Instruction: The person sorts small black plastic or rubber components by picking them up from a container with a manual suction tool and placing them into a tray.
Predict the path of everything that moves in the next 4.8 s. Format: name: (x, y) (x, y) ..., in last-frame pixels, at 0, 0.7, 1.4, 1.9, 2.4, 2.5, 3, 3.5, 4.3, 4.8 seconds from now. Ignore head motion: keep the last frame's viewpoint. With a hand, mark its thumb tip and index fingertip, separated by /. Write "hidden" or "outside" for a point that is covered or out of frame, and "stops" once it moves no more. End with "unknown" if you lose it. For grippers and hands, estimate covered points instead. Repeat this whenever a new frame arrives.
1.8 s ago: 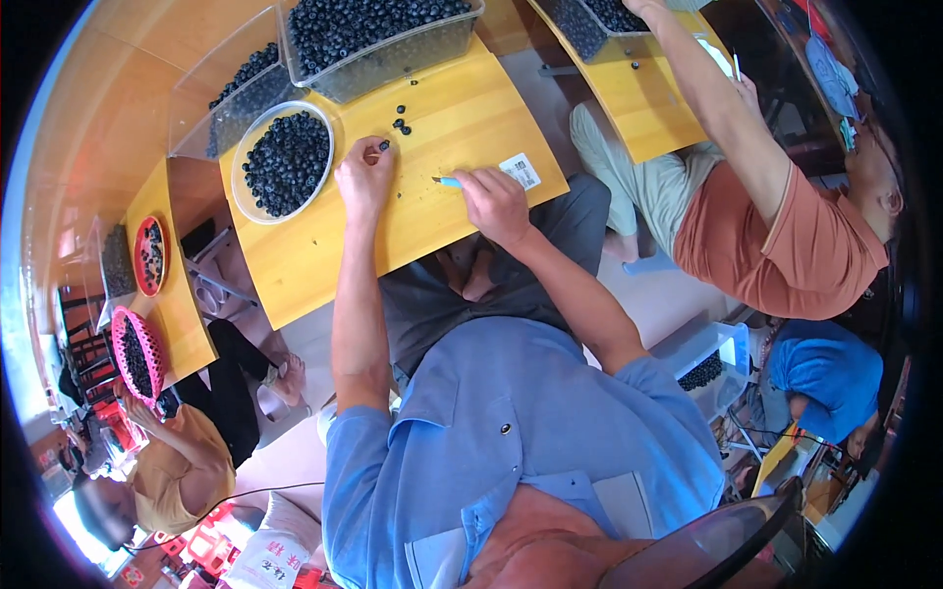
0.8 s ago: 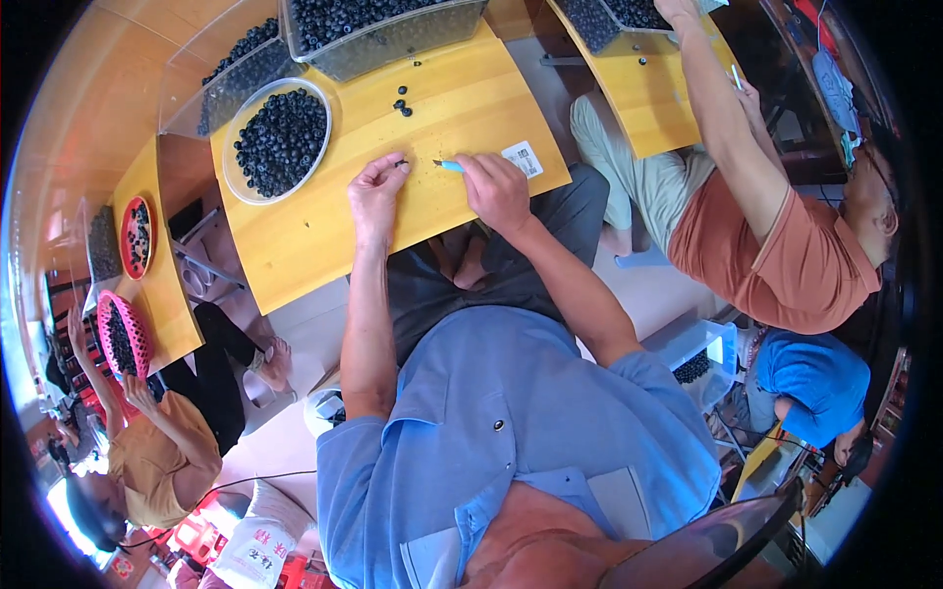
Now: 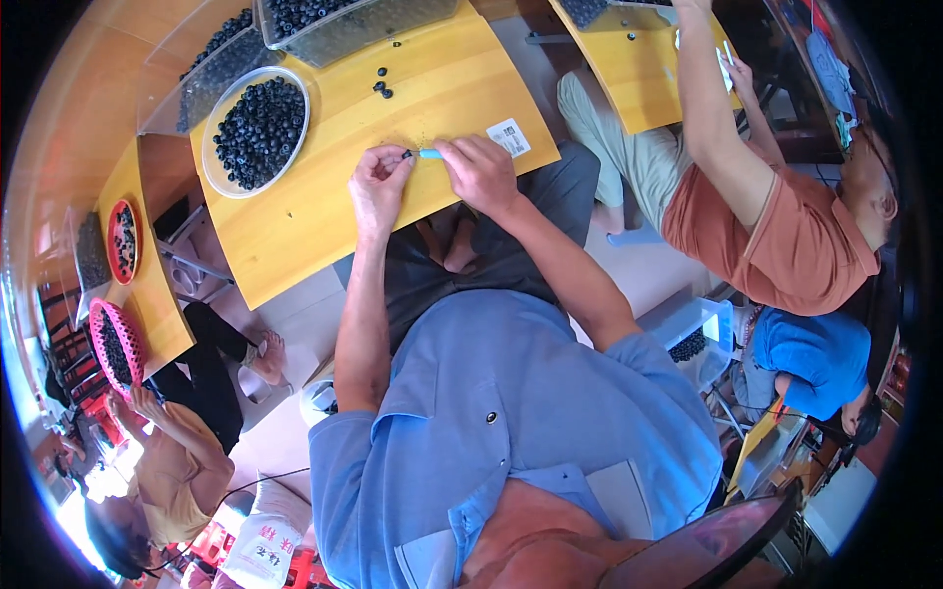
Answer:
small black piece: (387, 93) (387, 93) (387, 93) (387, 93) (387, 93) (387, 93) (387, 93) (385, 103) (382, 117) (407, 151)
left hand: (408, 158)/(399, 147) (414, 160)/(401, 144) (412, 161)/(396, 144) (411, 160)/(392, 144) (405, 160)/(387, 146) (398, 162)/(383, 147) (309, 114)/(307, 96) (374, 110)/(384, 99) (382, 122)/(376, 115) (408, 157)/(400, 152)

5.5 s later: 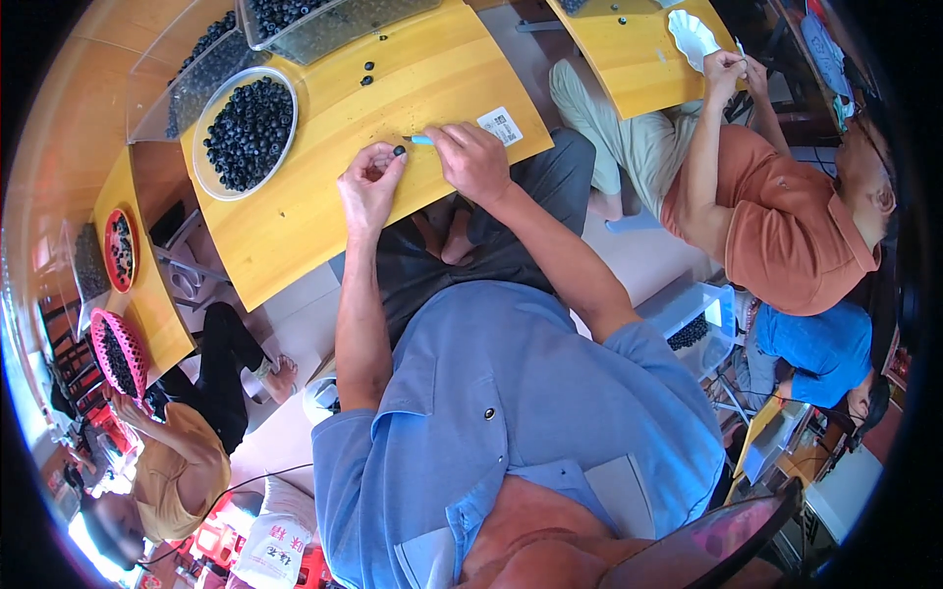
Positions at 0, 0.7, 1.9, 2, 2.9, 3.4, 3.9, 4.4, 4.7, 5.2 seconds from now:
small black piece: (367, 80) (367, 80) (367, 80) (367, 80) (376, 83) (379, 117) (399, 142) (402, 143) (402, 145) (390, 145)
left hand: (401, 155)/(393, 148) (401, 152)/(392, 145) (262, 136)/(248, 127) (291, 119)/(284, 106) (383, 89)/(370, 90) (383, 126)/(374, 122) (401, 148)/(391, 143) (405, 149)/(395, 144) (403, 152)/(394, 145) (392, 152)/(382, 146)

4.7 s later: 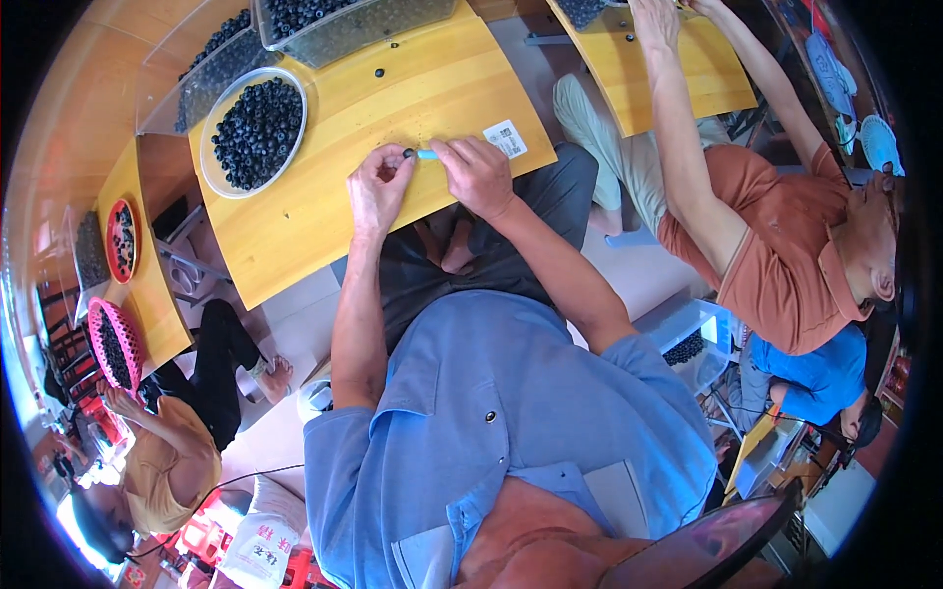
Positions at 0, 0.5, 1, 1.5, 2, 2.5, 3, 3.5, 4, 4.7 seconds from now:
round clear plastic bowl: (253, 133) (253, 133) (253, 133) (253, 133) (263, 129) (263, 133) (261, 154) (139, 134) (164, 78) (149, 64)
left hand: (409, 159)/(399, 152) (398, 158)/(388, 152) (253, 140)/(243, 140) (245, 144)/(236, 137) (238, 177)/(229, 185) (237, 175)/(251, 169) (255, 206)/(252, 186) (132, 186)/(137, 164) (120, 80)/(129, 85) (120, 32)/(115, 66)

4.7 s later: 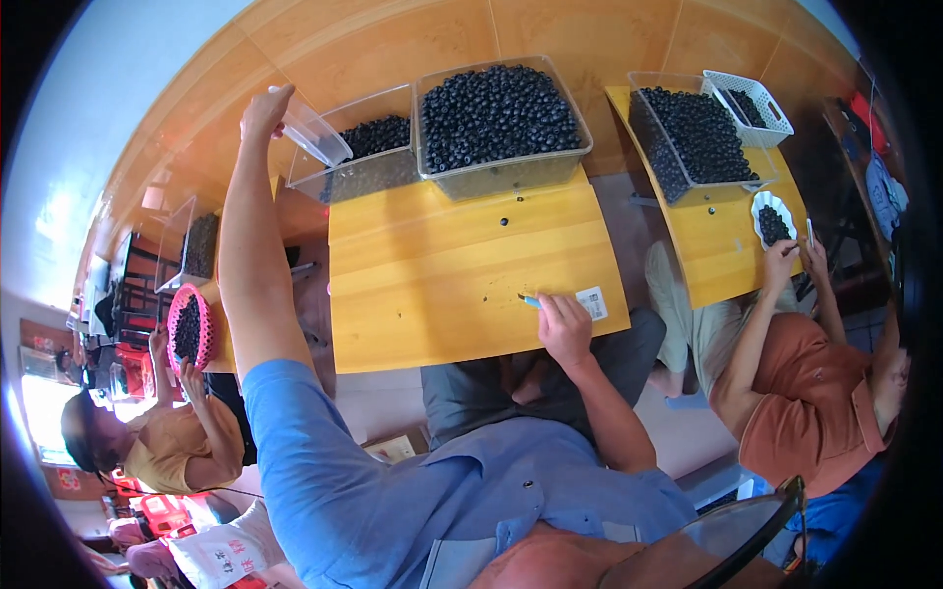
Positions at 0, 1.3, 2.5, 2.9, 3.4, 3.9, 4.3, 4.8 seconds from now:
small teal-handled tool: (530, 300) (526, 297) (556, 281) (555, 280) (554, 281) (555, 281) (557, 281) (558, 274)
round clear plastic bowl: (314, 133) (389, 241) stops
handful of small black pieces: hidden hidden hidden hidden hidden (482, 113) (455, 95) (476, 163)
left hand: (293, 87)/(282, 114) (354, 271)/(345, 263) (387, 242)/(376, 225) (488, 153)/(471, 111) (495, 141)/(488, 104) (485, 125)/(484, 102) (467, 102)/(462, 89) (489, 165)/(486, 149)
right hand: (543, 306)/(541, 295) (541, 305)/(538, 293) (567, 289)/(567, 279) (565, 291)/(566, 281) (564, 292)/(565, 282) (565, 291)/(566, 281) (566, 290)/(566, 282) (568, 282)/(568, 274)

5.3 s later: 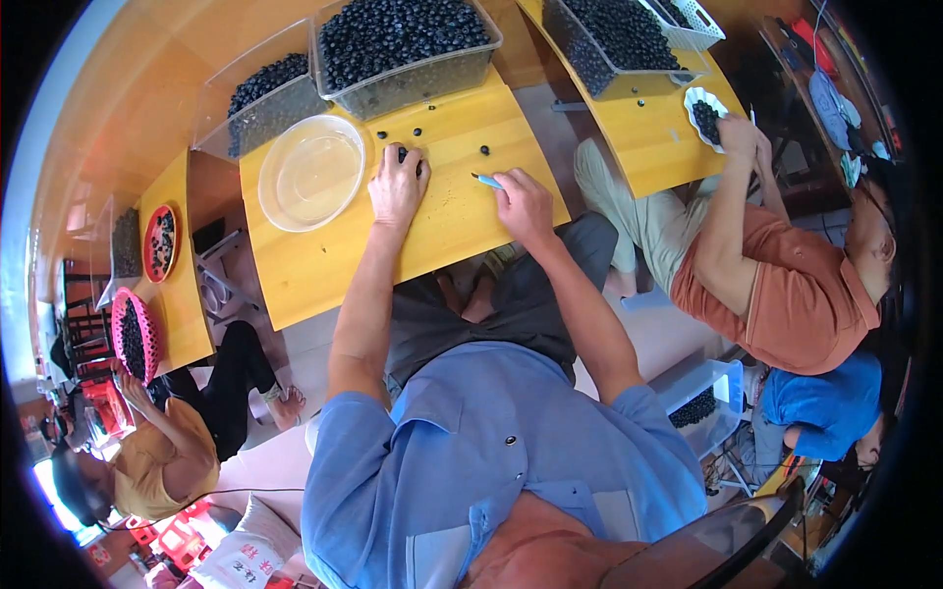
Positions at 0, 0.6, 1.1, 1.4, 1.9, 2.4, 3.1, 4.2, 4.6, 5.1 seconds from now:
small teal-handled tool: (488, 180) (458, 139) (489, 154) (482, 158) (487, 155) (484, 148) (490, 139) (489, 138) (494, 135) (500, 134)
left hand: (421, 162)/(417, 159) (422, 162)/(415, 153) (431, 164)/(408, 138) (400, 194)/(386, 169) (368, 240)/(363, 233) (364, 235)/(365, 258) (346, 229)/(358, 239) stops
right hand: (499, 187)/(497, 178) (467, 148)/(469, 141) (496, 162)/(500, 155) (492, 167)/(494, 159) (495, 164)/(497, 157) (497, 153)/(496, 148) (503, 148)/(502, 145) (499, 144)/(500, 142) (502, 141)/(504, 139) (503, 143)/(508, 139)

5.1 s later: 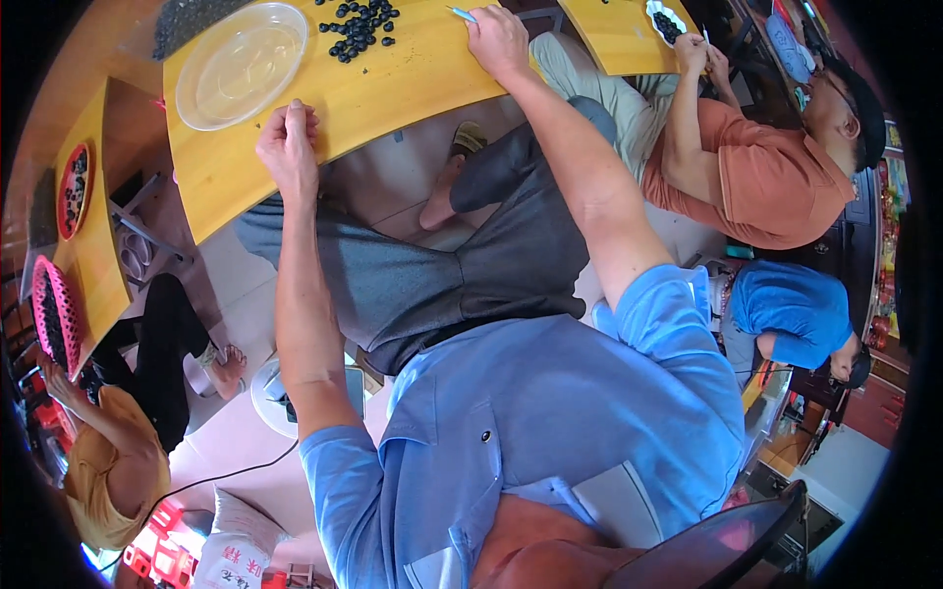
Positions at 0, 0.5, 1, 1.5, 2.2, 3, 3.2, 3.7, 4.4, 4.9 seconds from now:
small teal-handled tool: (463, 13) (455, 18) (442, 25) (435, 30) (462, 32) (449, 36) (446, 37) (448, 34) (428, 42) (412, 59)
small black piece: hidden hidden hidden hidden hidden (324, 75) (324, 79) (330, 81) (379, 67) (387, 66)
left hand: (293, 101)/(310, 111) (294, 107)/(310, 117) (290, 109)/(301, 121) (303, 115)/(305, 120) (353, 75)/(339, 68) (328, 79)/(313, 76) (330, 83)/(316, 79) (335, 87)/(322, 83) (383, 71)/(374, 65) (389, 72)/(380, 64)
right hand: (465, 22)/(470, 19) (462, 26)/(466, 24) (458, 31)/(458, 31) (456, 40)/(453, 34) (473, 40)/(471, 30) unknown

